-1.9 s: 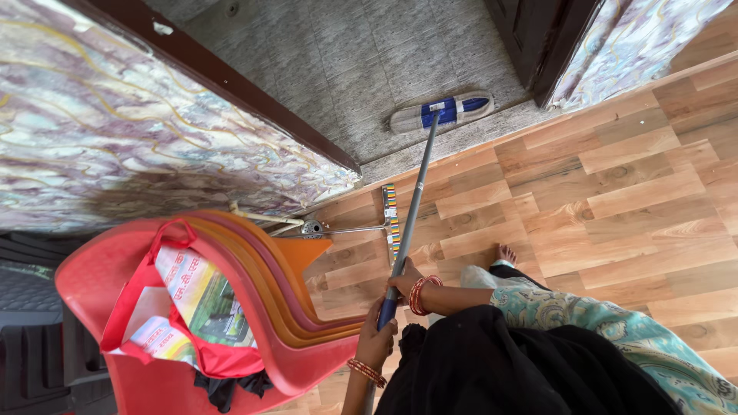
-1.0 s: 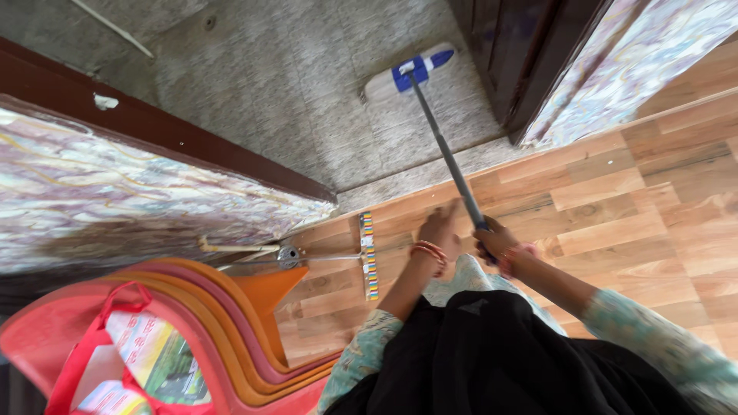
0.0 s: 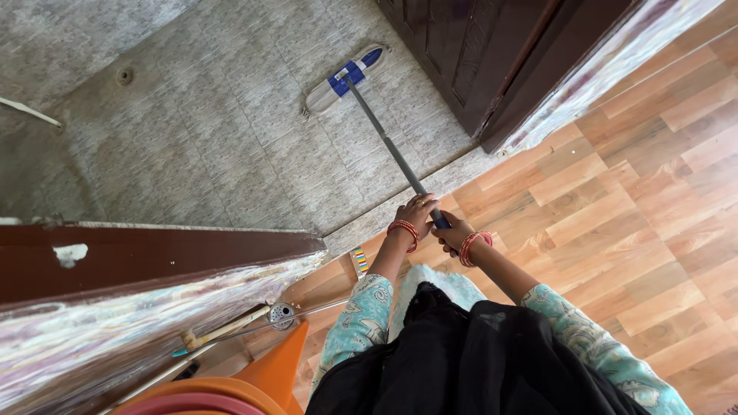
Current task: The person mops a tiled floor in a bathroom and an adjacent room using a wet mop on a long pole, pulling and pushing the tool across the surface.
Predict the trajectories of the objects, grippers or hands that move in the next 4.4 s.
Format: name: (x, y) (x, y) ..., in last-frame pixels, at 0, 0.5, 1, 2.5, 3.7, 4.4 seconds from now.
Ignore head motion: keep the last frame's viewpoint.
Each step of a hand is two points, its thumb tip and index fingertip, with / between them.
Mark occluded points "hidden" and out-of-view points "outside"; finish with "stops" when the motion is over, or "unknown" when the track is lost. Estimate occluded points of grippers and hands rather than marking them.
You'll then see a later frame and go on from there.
flat mop with grey pole and blue-white head: (384, 137) (443, 222) (452, 231) (454, 256) (459, 263) (413, 210)
left hand: (432, 225)/(437, 203) (530, 317)/(530, 295) (561, 342)/(560, 316) (579, 361)/(574, 331) (588, 369)/(571, 343) (504, 297)/(500, 274)
right hand: (433, 232)/(438, 213) (540, 337)/(531, 307) (568, 357)/(558, 325) (599, 380)/(588, 346) (614, 384)/(596, 354) (513, 315)/(510, 290)

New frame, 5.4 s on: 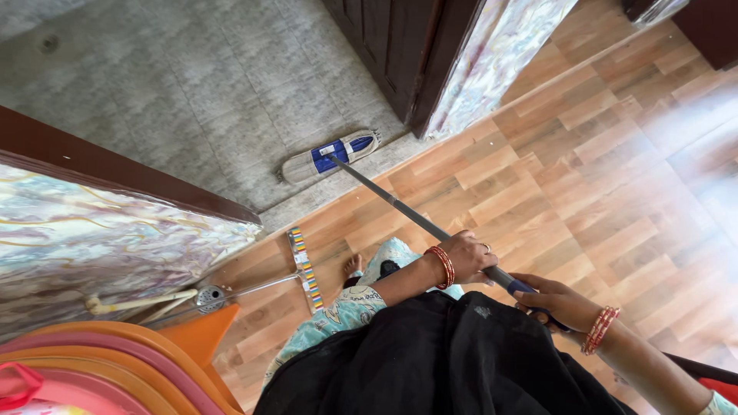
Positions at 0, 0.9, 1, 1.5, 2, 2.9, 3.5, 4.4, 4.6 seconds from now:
flat mop with grey pole and blue-white head: (390, 198) (326, 119) (328, 123) (381, 179) (346, 153) (369, 182) (338, 130) (380, 184) (386, 191)
left hand: (491, 287)/(484, 267) (383, 201)/(389, 176) (391, 203)/(396, 181) (480, 265)/(482, 248) (419, 225)/(428, 207) (466, 267)/(463, 253) (400, 212)/(405, 201) (479, 277)/(476, 259) (481, 285)/(477, 268)
right hand: (514, 292)/(506, 277) (384, 204)/(386, 191) (390, 207)/(392, 194) (482, 265)/(476, 259) (418, 234)/(417, 224) (472, 272)/(465, 259) (397, 222)/(402, 206) (480, 276)/(473, 264) (485, 287)/(478, 275)

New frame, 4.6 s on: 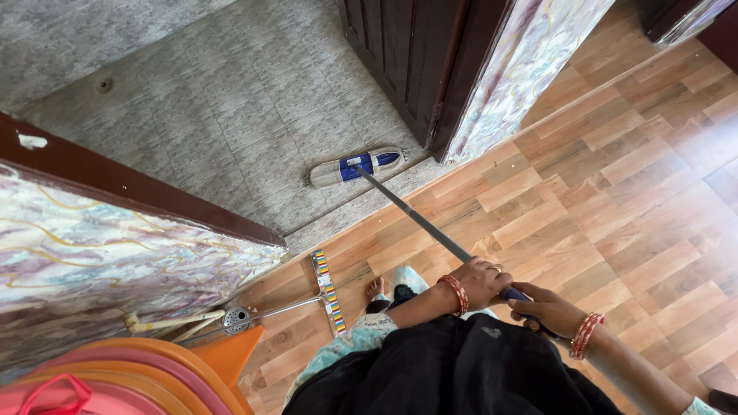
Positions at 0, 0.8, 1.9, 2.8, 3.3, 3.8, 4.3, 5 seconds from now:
flat mop with grey pole and blue-white head: (407, 209) (352, 147) (375, 166) (416, 201) (401, 169) (372, 138) (415, 207) (358, 149)
left hand: (507, 301)/(502, 284) (404, 231)/(407, 211) (436, 245)/(438, 232) (514, 292)/(516, 283) (476, 262)/(477, 250) (415, 220)/(422, 205) (515, 307)/(505, 288) (404, 236)/(408, 215)
right hand: (512, 302)/(503, 291) (403, 233)/(408, 218) (434, 253)/(438, 238) (522, 297)/(518, 287) (476, 269)/(478, 254) (415, 225)/(422, 213) (517, 315)/(514, 293) (402, 239)/(410, 224)

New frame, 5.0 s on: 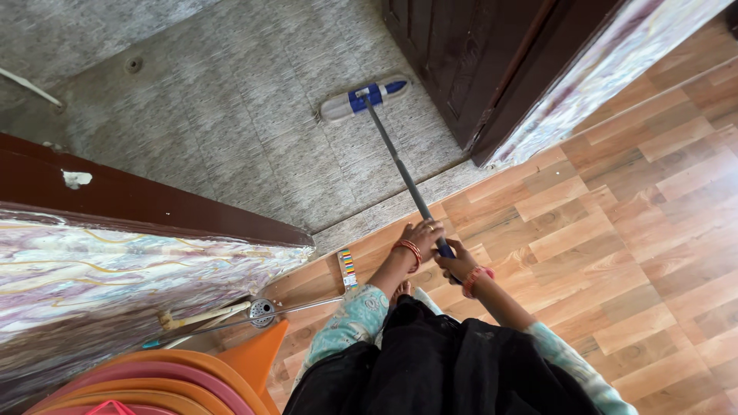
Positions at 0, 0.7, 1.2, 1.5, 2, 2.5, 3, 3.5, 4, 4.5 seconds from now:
flat mop with grey pole and blue-white head: (395, 158) (431, 239) (422, 246) (394, 202) (403, 212) (441, 259) (405, 207) (411, 227) (455, 288) (406, 273)
left hand: (436, 254)/(443, 232) (550, 362)/(538, 333) (548, 375)/(540, 343) (475, 301)/(470, 282) (494, 308)/(486, 286) (589, 390)/(571, 356) (496, 310)/(490, 282) (497, 324)/(495, 294) (566, 405)/(560, 367) (454, 367)/(456, 338)
right hand: (436, 259)/(444, 242) (557, 367)/(548, 343) (556, 384)/(555, 356) (476, 309)/(478, 286) (492, 316)/(495, 293) (603, 393)/(593, 368) (498, 315)/(494, 293) (504, 331)/(499, 309) (573, 407)/(560, 377) (454, 383)/(460, 354)

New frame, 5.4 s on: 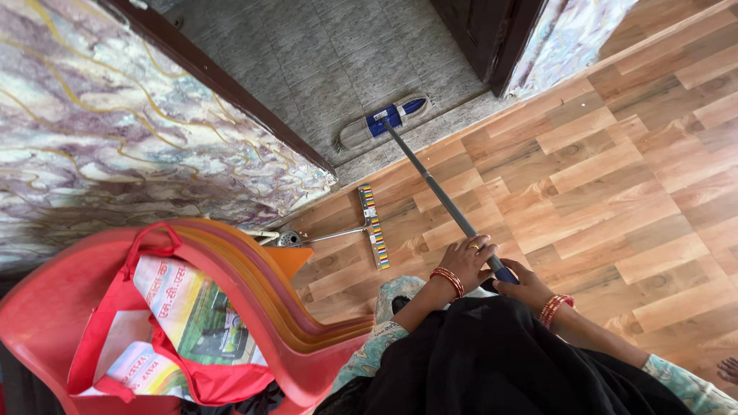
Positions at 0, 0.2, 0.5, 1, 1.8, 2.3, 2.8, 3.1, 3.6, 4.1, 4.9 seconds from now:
flat mop with grey pole and blue-white head: (424, 173) (415, 146) (408, 124) (429, 168) (394, 121) (392, 124) (437, 174) (432, 152) (393, 108) (407, 161) (395, 93)
left hand: (490, 270)/(493, 244) (471, 235)/(476, 204) (454, 217)/(456, 182) (497, 266)/(502, 240) (449, 220)/(457, 192) (456, 227)/(450, 196) (518, 306)/(527, 276) (504, 271)/(511, 249) (452, 219)/(440, 198) (431, 282)/(425, 256) (425, 172)/(419, 170)
right hand: (494, 282)/(498, 257) (476, 240)/(479, 221) (455, 200)/(456, 188) (496, 265)/(498, 247) (449, 215)/(448, 198) (447, 204)/(443, 192) (521, 282)/(515, 268) (503, 261)/(499, 242) (426, 189)/(430, 194) (422, 266)/(427, 274) (413, 158)/(413, 177)

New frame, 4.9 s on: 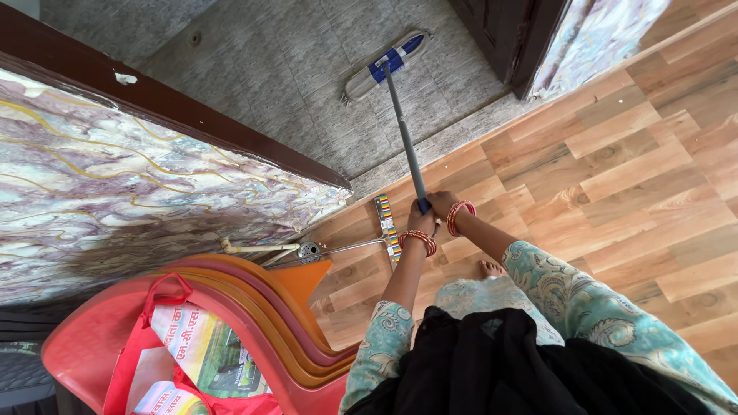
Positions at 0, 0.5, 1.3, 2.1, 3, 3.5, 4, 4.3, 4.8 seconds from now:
flat mop with grey pole and blue-white head: (401, 120) (393, 176) (402, 102) (458, 79) (411, 24) (461, 85) (442, 49) (409, 30) (450, 54)
left hand: (436, 203)/(430, 199) (406, 285)/(398, 272) (427, 198)/(417, 186) (538, 172)/(552, 147) (456, 105)/(460, 87) (552, 172)/(551, 159) (509, 139)/(514, 125) (453, 108)/(460, 91) (522, 133)/(522, 118)
right hand: (422, 189)/(424, 207) (387, 268)/(388, 261) (404, 194)/(415, 188) (547, 175)/(548, 160) (453, 100)/(460, 94) (559, 170)/(556, 162) (512, 136)/(514, 126) (451, 104)/(458, 96) (523, 130)/(524, 121)

